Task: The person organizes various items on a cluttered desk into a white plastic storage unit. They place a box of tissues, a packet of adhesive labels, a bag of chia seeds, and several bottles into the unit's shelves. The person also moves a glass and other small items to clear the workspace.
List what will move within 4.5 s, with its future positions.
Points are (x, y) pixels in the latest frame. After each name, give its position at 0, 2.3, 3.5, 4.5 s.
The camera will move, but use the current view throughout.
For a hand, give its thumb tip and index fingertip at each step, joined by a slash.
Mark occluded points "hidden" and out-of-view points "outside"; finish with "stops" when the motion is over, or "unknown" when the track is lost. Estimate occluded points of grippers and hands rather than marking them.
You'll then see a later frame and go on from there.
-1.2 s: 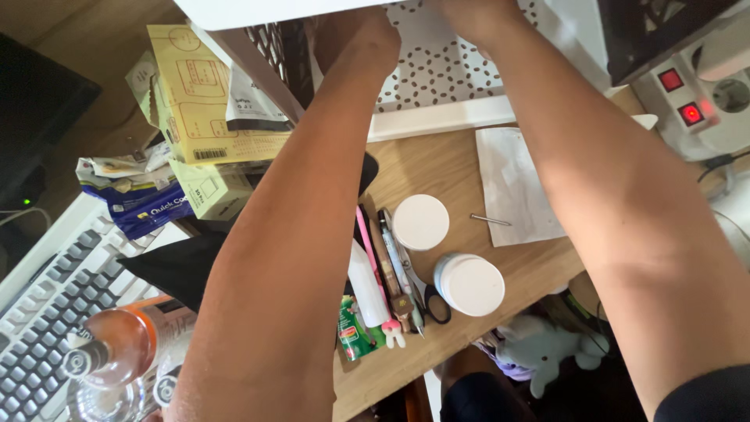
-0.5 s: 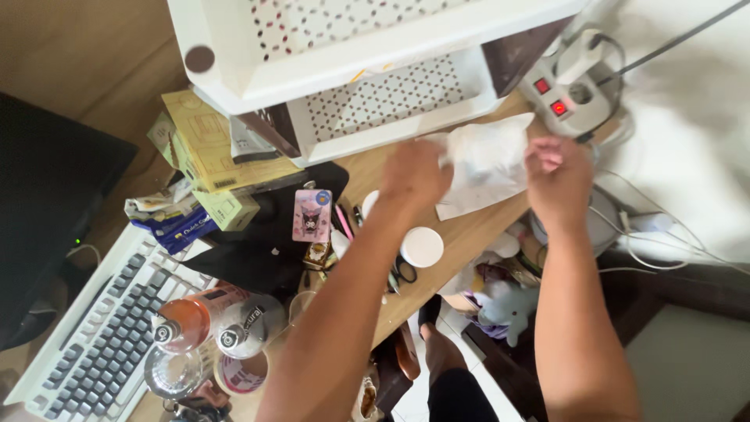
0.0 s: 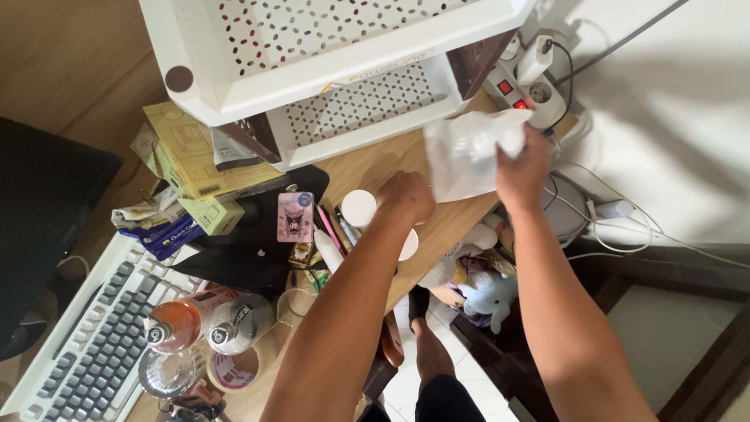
left hand: (428, 202)/(417, 196) (369, 49)/(366, 61) (342, 49)/(339, 49) (329, 48)/(323, 47)

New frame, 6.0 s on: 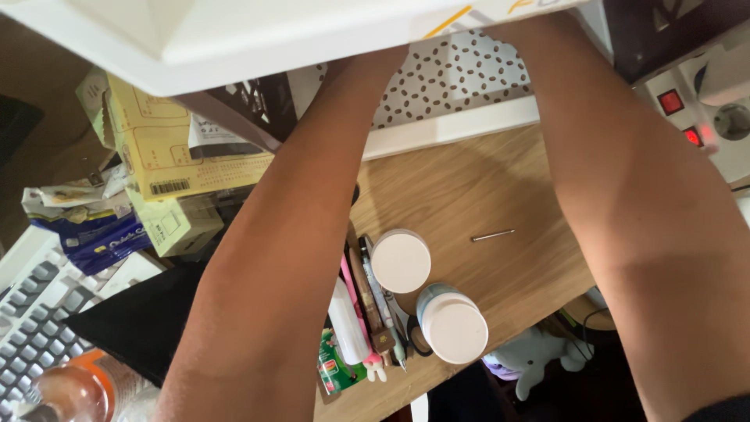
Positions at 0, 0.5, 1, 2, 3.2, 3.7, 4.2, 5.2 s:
light green tissue box: (158, 211) (158, 211) (158, 211) (158, 211) (2, 246) (177, 415) (569, 284) (567, 94)
left hand: (398, 21)/(385, 10) (391, 15)/(378, 2) (399, 34)/(384, 18) outside outside outside outside (475, 19)/(439, 5)

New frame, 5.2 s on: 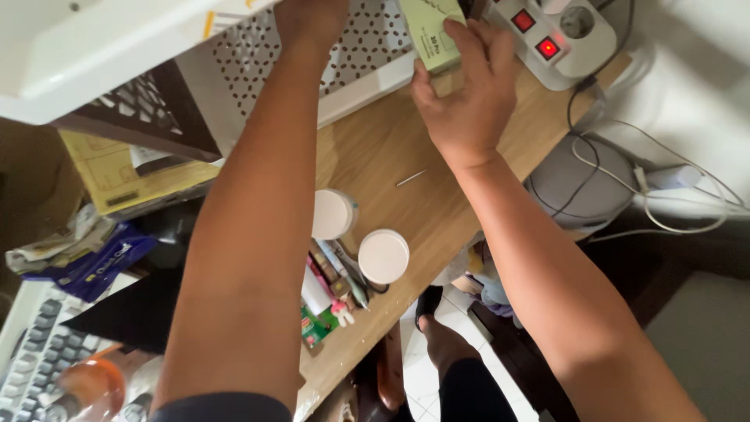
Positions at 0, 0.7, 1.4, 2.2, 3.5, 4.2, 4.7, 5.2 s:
light green tissue box: (431, 26) (437, 26) (412, 17) (402, 9) (419, 3) stops
left hand: outside outside/(330, 4) (283, 3)/(275, 10) (276, 7)/(273, 13) (277, 13)/(273, 17) (281, 22)/(277, 23) (280, 24)/(274, 22) (295, 35)/(290, 28)
right hand: (420, 68)/(450, 25) (431, 71)/(458, 34) (404, 38)/(416, 9) (389, 60)/(399, 36) unknown

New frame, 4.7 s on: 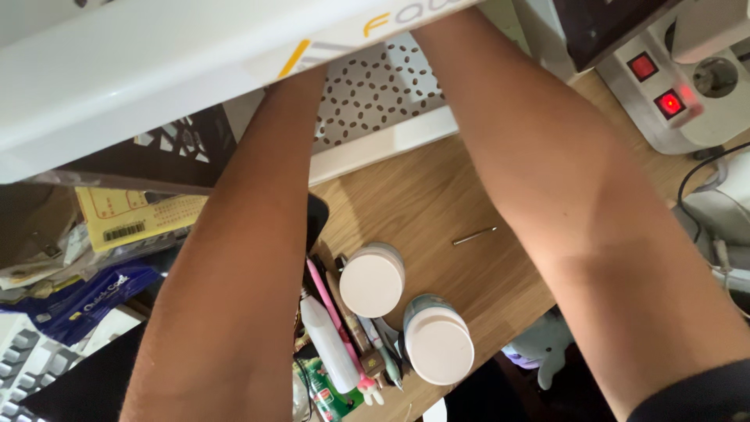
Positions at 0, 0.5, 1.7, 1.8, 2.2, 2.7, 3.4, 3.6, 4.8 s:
blue and white food bag: (76, 299) (76, 299) (76, 299) (76, 299) (35, 287) (104, 231) (297, 371) (439, 302) (445, 50)
left hand: (323, 25)/(316, 21) (348, 45)/(340, 34) outside outside outside (34, 286)/(34, 290) outside outside (397, 42)/(390, 49)
right hand: (385, 13)/(396, 4) (393, 33)/(397, 7) outside outside outside outside outside outside (485, 57)/(498, 55)

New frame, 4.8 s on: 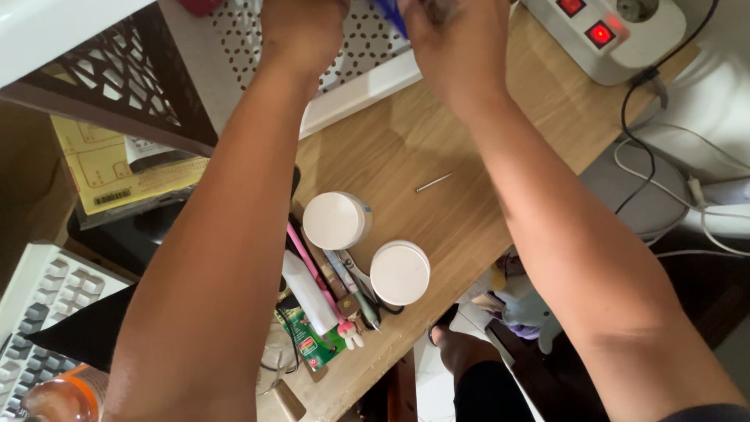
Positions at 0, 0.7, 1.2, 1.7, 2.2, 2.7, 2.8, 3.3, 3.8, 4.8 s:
yellow adhesive label packet: (117, 166) (117, 166) (117, 166) (117, 166) (117, 166) (117, 166) (117, 166) (6, 161) outside outside
left hand: (338, 6)/(335, 15) outside/(334, 7) outside (327, 26)/(315, 39) (156, 361)/(171, 301) outside outside outside outside outside

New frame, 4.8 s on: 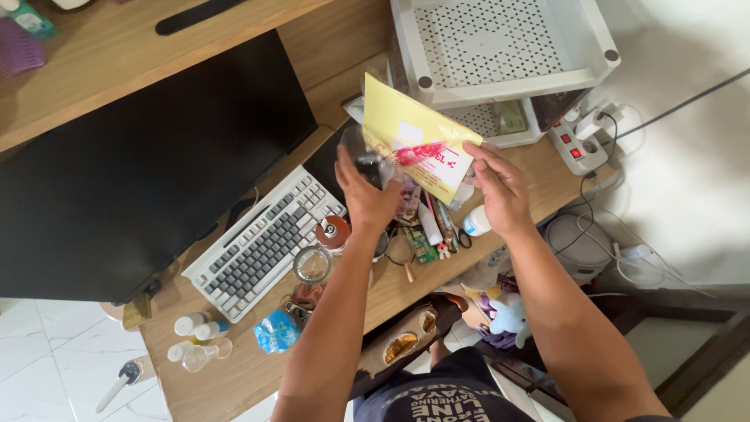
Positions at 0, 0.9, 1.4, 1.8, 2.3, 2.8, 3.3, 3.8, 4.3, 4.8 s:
yellow adhesive label packet: (418, 143) (459, 158) (465, 169) (473, 189) (487, 203) (486, 207) (485, 235) (534, 218) (550, 181) (553, 152)
left hand: (395, 180)/(337, 148) (439, 198)/(431, 195) (430, 183)/(433, 196) (459, 193)/(424, 167) (452, 180)/(441, 181) (438, 178)/(448, 180) (476, 192)/(481, 198) (501, 159)/(500, 164) (523, 134)/(527, 133) (526, 115)/(519, 111)
right hand: (479, 165)/(467, 148) (504, 172)/(512, 148) (503, 178)/(518, 148) (510, 196)/(520, 166) (541, 207)/(553, 176) (537, 210)/(563, 166) (529, 237)/(525, 216) (583, 237)/(577, 219) (574, 201)/(573, 199) (561, 168)/(558, 180)

